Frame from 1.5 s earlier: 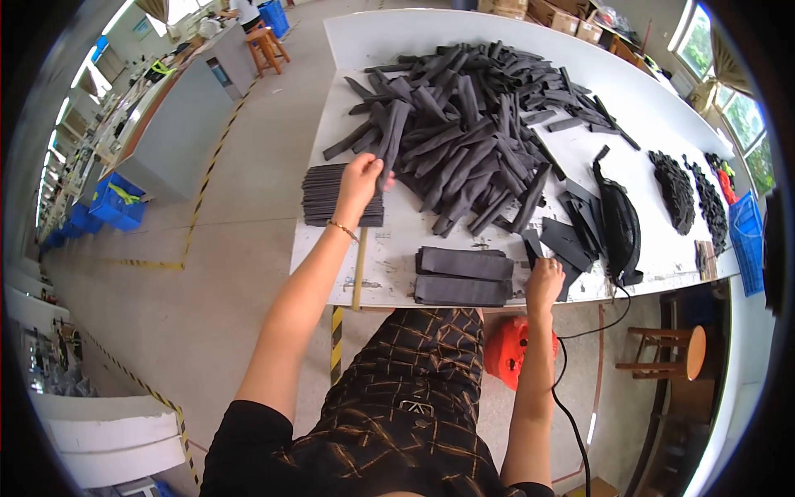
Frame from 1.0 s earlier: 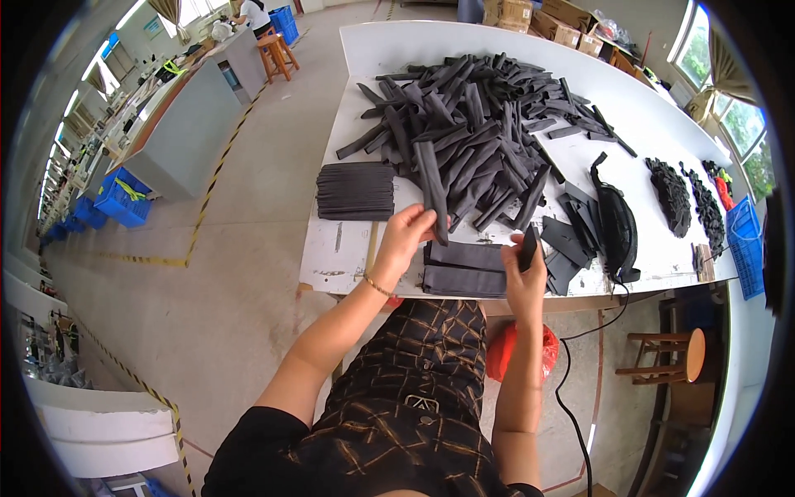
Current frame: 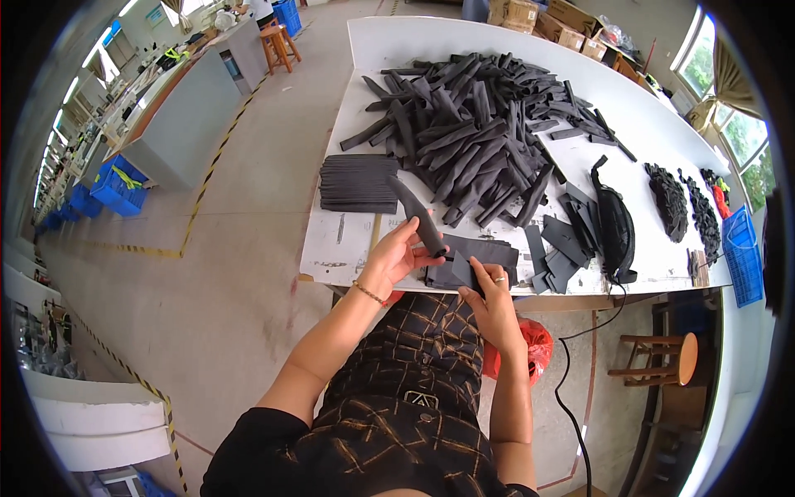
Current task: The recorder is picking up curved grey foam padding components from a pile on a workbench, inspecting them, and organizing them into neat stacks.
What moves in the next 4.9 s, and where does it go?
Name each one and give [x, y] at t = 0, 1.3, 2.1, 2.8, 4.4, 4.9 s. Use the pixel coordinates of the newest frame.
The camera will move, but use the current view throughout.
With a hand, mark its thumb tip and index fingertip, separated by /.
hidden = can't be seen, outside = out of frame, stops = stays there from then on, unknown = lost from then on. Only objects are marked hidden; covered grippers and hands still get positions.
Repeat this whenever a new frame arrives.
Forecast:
grey fabric sleeve: [417, 216] [420, 228] [427, 225] [409, 227] [416, 238] [422, 235]
left hand: [416, 218]/[432, 216] [437, 232]/[443, 229] [440, 229]/[446, 223] [439, 226]/[447, 217] [438, 239]/[459, 236] [423, 227]/[448, 212]
right hand: [463, 292]/[475, 260] [476, 270]/[478, 256] [482, 269]/[477, 252] [460, 289]/[471, 271] [459, 283]/[466, 275] [473, 261]/[470, 253]

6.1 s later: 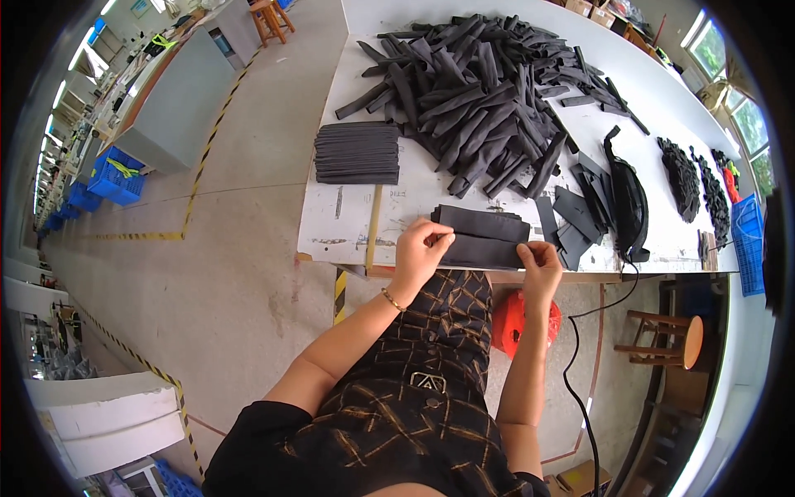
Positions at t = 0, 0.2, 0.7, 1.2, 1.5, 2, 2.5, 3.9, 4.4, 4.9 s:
grey fabric sleeve: hidden hidden hidden hidden [504, 92] [461, 166] [440, 171] [444, 191] [403, 184] [422, 197]
flat dark insert strip: [548, 220] [548, 220] [550, 217] [559, 208] [566, 198] [541, 216] [491, 242] [494, 228] [467, 246] hidden
left hand: [452, 237]/[449, 231] [441, 206]/[438, 205] [462, 145]/[457, 142] [501, 97]/[498, 93] [499, 93]/[499, 85] [452, 168]/[453, 171] [438, 180]/[443, 182] [460, 208]/[465, 200] [457, 201]/[470, 193] [467, 215]/[486, 212]
right hand: [521, 245]/[526, 244] [532, 249]/[539, 249] [545, 227]/[555, 224] [547, 224]/[549, 224] [567, 210]/[568, 206] [526, 233]/[534, 233] [480, 257]/[499, 233] [497, 240]/[500, 222] [476, 264]/[490, 246] [471, 250]/[474, 242]

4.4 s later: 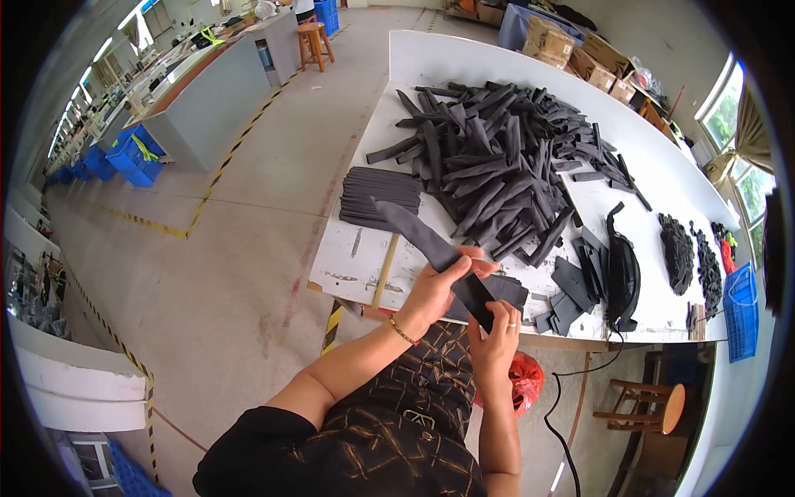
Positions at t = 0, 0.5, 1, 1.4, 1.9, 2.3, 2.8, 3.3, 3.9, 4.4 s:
grey fabric sleeve: [422, 236] [437, 250] [446, 267] [443, 269] [444, 268] [440, 258] [445, 271] [450, 275] [448, 285] [462, 292]
left hand: [468, 259]/[480, 253] [475, 273]/[492, 271] [465, 263]/[484, 265] [463, 272]/[480, 277] [470, 279]/[490, 282] [425, 233]/[457, 222] [439, 255]/[467, 247] [437, 259]/[444, 257] [408, 235]/[433, 232] [468, 308]/[471, 304]
right hand: [475, 317]/[491, 303] [473, 304]/[477, 297] [485, 316]/[488, 313] [479, 314]/[479, 311] [477, 316]/[480, 311] [506, 305]/[511, 294] [482, 307]/[492, 307] [484, 306]/[485, 299] [474, 314]/[480, 314] [481, 302]/[487, 282]

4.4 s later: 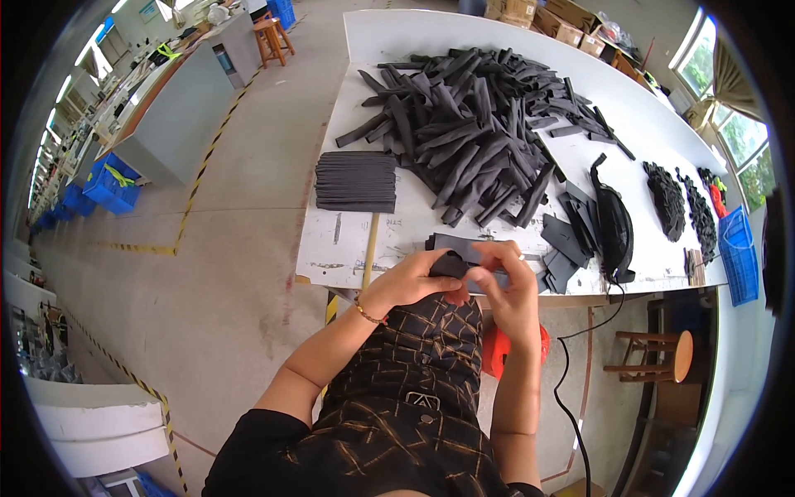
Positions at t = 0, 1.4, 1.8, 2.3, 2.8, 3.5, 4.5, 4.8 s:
grey fabric sleeve: [452, 265] [430, 289] [435, 273] [441, 268] [439, 265] [431, 262] [441, 263] [437, 287]
left hand: [460, 280]/[463, 276] [436, 259]/[450, 262] [425, 245]/[438, 246] [427, 244]/[434, 243] [412, 231]/[417, 225] [393, 226]/[396, 220] [413, 228]/[418, 226] [417, 250]/[421, 250]
right hand: [473, 272]/[477, 251] [445, 252]/[453, 260] [444, 276]/[446, 270] [451, 278]/[458, 276] [466, 284]/[467, 278] [477, 291]/[483, 282] [464, 293]/[472, 271] [468, 296]/[471, 296]

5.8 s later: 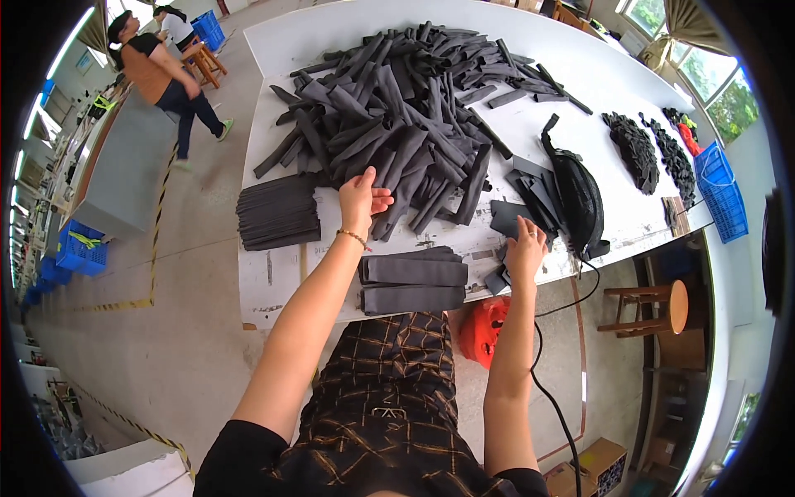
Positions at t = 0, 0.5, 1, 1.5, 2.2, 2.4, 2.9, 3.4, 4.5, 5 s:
grey fabric sleeve: [376, 174] [357, 232] [350, 235] [351, 248] [349, 250] [347, 252] [308, 251] [326, 264] [343, 270] [332, 272]
flat dark insert strip: hidden [497, 258] [396, 263] [411, 266] [403, 284] [409, 281] [385, 300] hidden hidden hidden
left hand: [373, 169]/[378, 179] [351, 238]/[329, 228] [367, 257]/[374, 239] [356, 250]/[367, 249] [359, 247]/[364, 245] [359, 254]/[360, 245] [351, 266]/[366, 257] [372, 274]/[390, 264] [375, 271]/[403, 265] [361, 270]/[387, 261]
right hand: [514, 237]/[520, 220] [501, 240]/[504, 239] [406, 278]/[394, 256] [413, 286]/[421, 271] [415, 298]/[412, 286] [421, 290]/[416, 284] [402, 315]/[408, 297] [400, 309]/[404, 296] [408, 311]/[408, 313] [393, 314]/[400, 308]

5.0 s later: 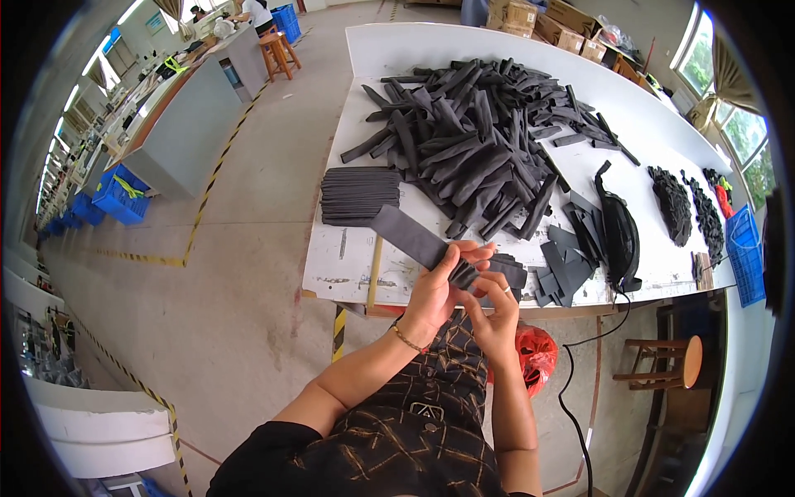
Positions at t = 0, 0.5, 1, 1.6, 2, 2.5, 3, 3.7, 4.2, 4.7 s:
grey fabric sleeve: [422, 245] [424, 249] [441, 261] [446, 264] [453, 261] [463, 266] [462, 280] [477, 293] stops
grey fabric sleeve: hidden hidden hidden hidden hidden hidden hidden hidden [478, 184] [481, 204]
left hand: [451, 246]/[472, 244] [443, 252]/[472, 235] [411, 242]/[419, 236] [409, 238]/[415, 234] [415, 233]/[419, 229] [452, 257]/[453, 252] [445, 253]/[447, 250] [446, 241]/[440, 239] [476, 206]/[468, 207] [479, 205]/[479, 209]
right hand: [465, 295]/[474, 289] [475, 279]/[480, 272] [488, 285]/[495, 281] [495, 283]/[498, 283] [505, 269]/[505, 277] [485, 281]/[488, 264] [487, 282]/[490, 278] [537, 278]/[541, 276] [548, 266]/[551, 266] [587, 252]/[596, 239]

